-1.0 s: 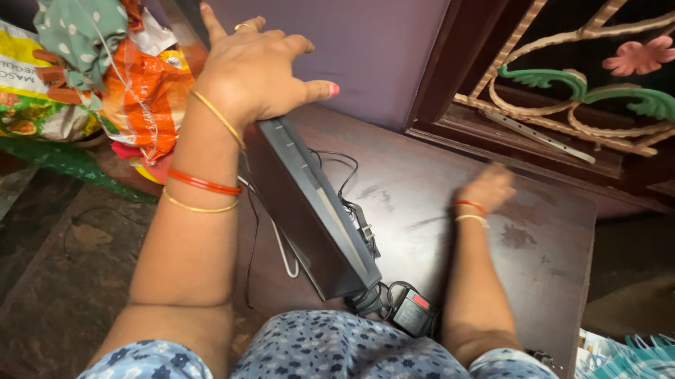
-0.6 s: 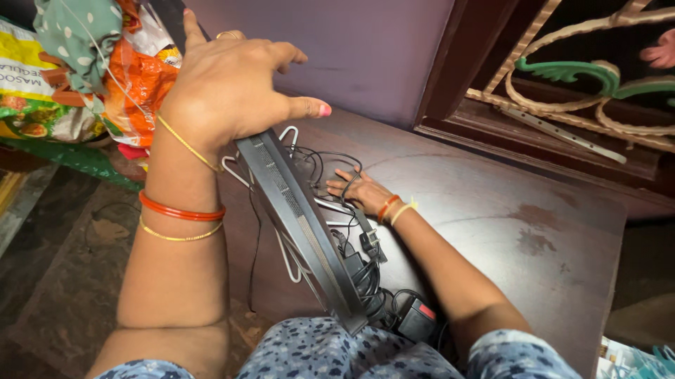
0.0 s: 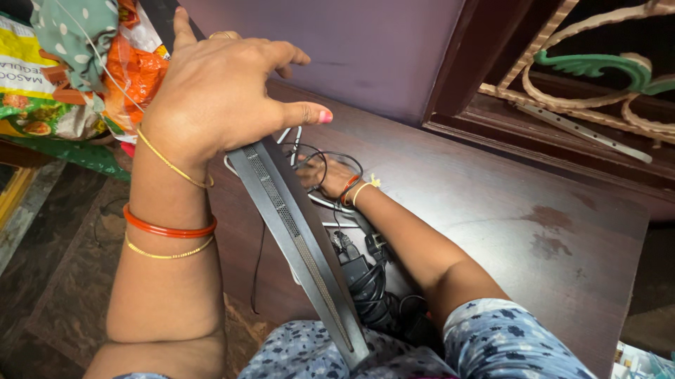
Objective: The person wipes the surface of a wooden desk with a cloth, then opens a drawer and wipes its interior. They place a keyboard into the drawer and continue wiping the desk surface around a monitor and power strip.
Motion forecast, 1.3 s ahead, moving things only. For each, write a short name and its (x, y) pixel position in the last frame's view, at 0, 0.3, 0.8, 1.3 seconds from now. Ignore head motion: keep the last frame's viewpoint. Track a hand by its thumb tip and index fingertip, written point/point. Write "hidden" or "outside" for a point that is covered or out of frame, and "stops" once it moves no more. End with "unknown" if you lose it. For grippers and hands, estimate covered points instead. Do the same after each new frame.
small dark wiping cloth: hidden (357, 110) (554, 155) (497, 128)
left hand: (321, 120)/(294, 60) (328, 116)/(301, 59) (315, 113)/(283, 50) (326, 100)/(296, 35)
right hand: (320, 184)/(298, 182) (374, 131)/(358, 113) (551, 186)/(546, 153) (488, 153)/(493, 133)

